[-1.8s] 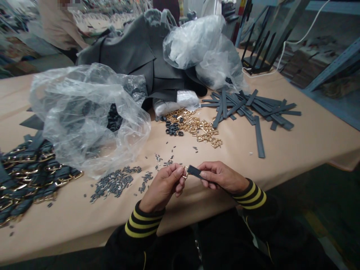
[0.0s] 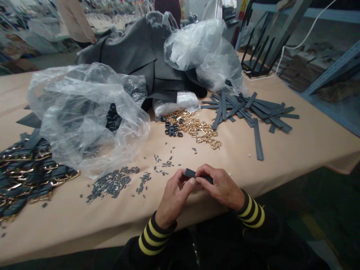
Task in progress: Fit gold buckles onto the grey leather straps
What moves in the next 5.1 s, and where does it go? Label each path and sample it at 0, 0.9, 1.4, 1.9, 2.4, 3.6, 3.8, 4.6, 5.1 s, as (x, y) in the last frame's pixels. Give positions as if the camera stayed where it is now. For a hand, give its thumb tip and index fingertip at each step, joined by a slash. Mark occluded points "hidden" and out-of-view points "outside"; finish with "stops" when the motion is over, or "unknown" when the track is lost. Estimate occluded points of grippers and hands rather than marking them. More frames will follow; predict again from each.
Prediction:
grey leather strap: (205, 178) (198, 178) (195, 175) (201, 185) (199, 179) (187, 156) (194, 157) (199, 162) (200, 162)
gold buckle: (193, 180) (197, 176) (197, 172) (191, 180) (182, 174) (168, 166) (172, 169) (177, 175) (178, 176)
small grey leather loop: hidden hidden hidden hidden hidden (185, 143) (192, 164) (189, 171) (188, 175)
left hand: (194, 179)/(195, 179) (195, 177)/(190, 177) (194, 179)/(194, 175) (197, 184)/(194, 183) (188, 176)/(181, 179) (176, 162)/(175, 167) (181, 165)/(180, 169) (187, 172)/(185, 175) (186, 172)/(189, 175)
right hand: (198, 181)/(196, 180) (197, 181)/(198, 179) (196, 177)/(201, 174) (196, 183)/(196, 181) (197, 184)/(198, 184) (187, 143)/(186, 145) (195, 163)/(191, 165) (193, 171)/(190, 169) (187, 176)/(184, 174)

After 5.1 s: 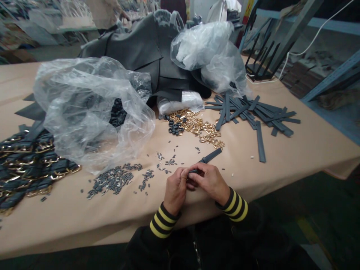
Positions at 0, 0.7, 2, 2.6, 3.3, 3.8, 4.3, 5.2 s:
grey leather strap: (204, 161) (207, 173) (183, 185) hidden hidden hidden hidden hidden
small grey leather loop: (191, 173) (211, 173) (182, 185) hidden hidden hidden hidden hidden
grey leather strap: hidden hidden hidden hidden (220, 114) (197, 159) (195, 166) (200, 176)
left hand: (191, 171)/(192, 174) (195, 174)/(192, 176) (179, 187)/(184, 185) unknown
right hand: (191, 175)/(187, 172) (216, 174)/(219, 176) (185, 186)/(186, 191) (204, 158)/(205, 157) (219, 121)/(222, 118) (203, 173)/(202, 170) (206, 179)/(200, 172) (204, 173)/(196, 176)

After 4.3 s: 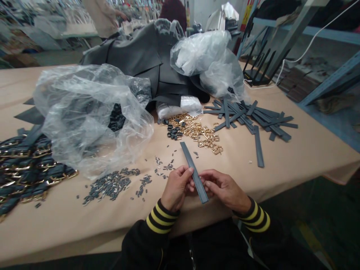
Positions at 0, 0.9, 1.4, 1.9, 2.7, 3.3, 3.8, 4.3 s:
grey leather strap: (193, 172) (198, 182) (199, 181) (201, 182) (210, 184) (213, 179) (209, 179) (205, 184)
small grey leather loop: hidden hidden hidden hidden hidden (174, 140) (184, 162) (195, 183)
left hand: (196, 169)/(193, 175) (186, 174)/(188, 183) (186, 174)/(186, 178) (191, 176)/(193, 174) (167, 159)/(171, 154) (174, 140)/(172, 141) (185, 163)/(186, 165) (194, 181)/(195, 188)
right hand: (204, 185)/(198, 178) (202, 179)/(194, 182) (196, 182)/(193, 183) (194, 179)/(193, 181) (199, 169)/(199, 170) (201, 163)/(198, 164) (196, 165)/(193, 171) (198, 184)/(208, 191)

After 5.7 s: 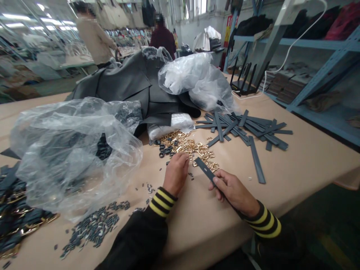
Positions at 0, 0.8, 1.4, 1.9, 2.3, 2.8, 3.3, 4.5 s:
grey leather strap: (218, 184) (209, 194) (208, 211) (209, 206) (207, 206) (207, 219) (213, 215) (206, 221)
gold buckle: (188, 157) (193, 196) (193, 206) (189, 204) (187, 206) (183, 201) (183, 209) (197, 219)
left hand: (189, 162)/(191, 162) (194, 192)/(194, 192) (188, 205)/(194, 202) (189, 208)/(191, 205) (186, 205)/(185, 198) (182, 207)/(185, 199) (183, 208)/(186, 202) (195, 216)/(198, 221)
right hand: (212, 180)/(212, 186) (197, 192)/(195, 191) (195, 205)/(195, 209) (196, 206)/(195, 205) (194, 209)/(195, 208) (202, 216)/(196, 218) (209, 217)/(200, 216) (201, 223)/(203, 225)

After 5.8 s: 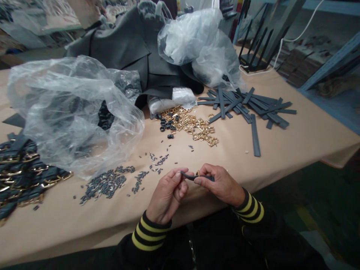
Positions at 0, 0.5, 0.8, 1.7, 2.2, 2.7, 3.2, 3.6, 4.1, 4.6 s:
grey leather strap: (202, 178) (202, 183) (201, 182) (191, 164) (185, 159) (191, 163) (196, 163) (198, 160) (200, 174) (196, 182)
small grey leather loop: hidden hidden hidden (188, 164) (182, 159) hidden hidden hidden (198, 174) (193, 181)
gold buckle: (196, 175) (195, 182) (190, 180) (168, 165) (163, 165) (170, 172) (176, 175) (180, 175) (175, 179) (175, 181)
small grey leather loop: (170, 137) (170, 137) (170, 137) (170, 137) (178, 144) (187, 166) (187, 172) (186, 173) (192, 176) (190, 181)
left hand: (184, 173)/(187, 170) (194, 184)/(196, 184) (191, 181)/(191, 186) (176, 166)/(176, 171) (171, 162)/(172, 166) (177, 170)/(178, 173) (184, 173)/(184, 176) (188, 177)/(189, 178) (187, 177)/(184, 182) (189, 180)/(184, 183)
right hand: (196, 180)/(203, 182) (193, 190)/(203, 188) (194, 189)/(199, 193) (175, 147)/(177, 147) (178, 145)/(176, 147) (186, 166)/(188, 165) (190, 172)/(187, 171) (186, 175)/(189, 175) (201, 177)/(204, 176) (196, 184)/(202, 195)

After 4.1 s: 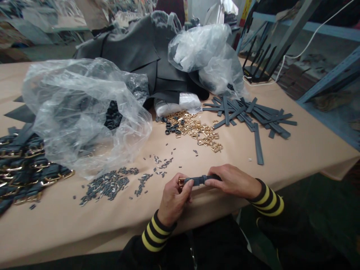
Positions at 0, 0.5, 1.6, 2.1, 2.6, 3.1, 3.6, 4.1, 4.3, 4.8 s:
grey leather strap: (206, 179) (202, 187) (108, 159) hidden hidden hidden hidden hidden hidden hidden
small grey leather loop: (204, 179) (199, 186) hidden hidden hidden hidden hidden hidden hidden hidden
gold buckle: (181, 183) (181, 185) (39, 196) hidden hidden hidden hidden hidden hidden hidden
grey leather strap: hidden hidden hidden hidden (222, 121) (212, 154) (213, 167) (205, 197) (208, 200) (208, 199)
left hand: (193, 182)/(190, 186) (195, 184)/(189, 188) (61, 183)/(74, 178) unknown
right hand: (207, 182)/(210, 181) (202, 189)/(208, 200) (190, 163)/(190, 155) (214, 150)/(211, 150) (225, 118)/(228, 114) (208, 164)/(210, 170) (212, 165)/(209, 169) (197, 188)/(196, 192) (194, 182)/(194, 184) (194, 185)/(194, 186)

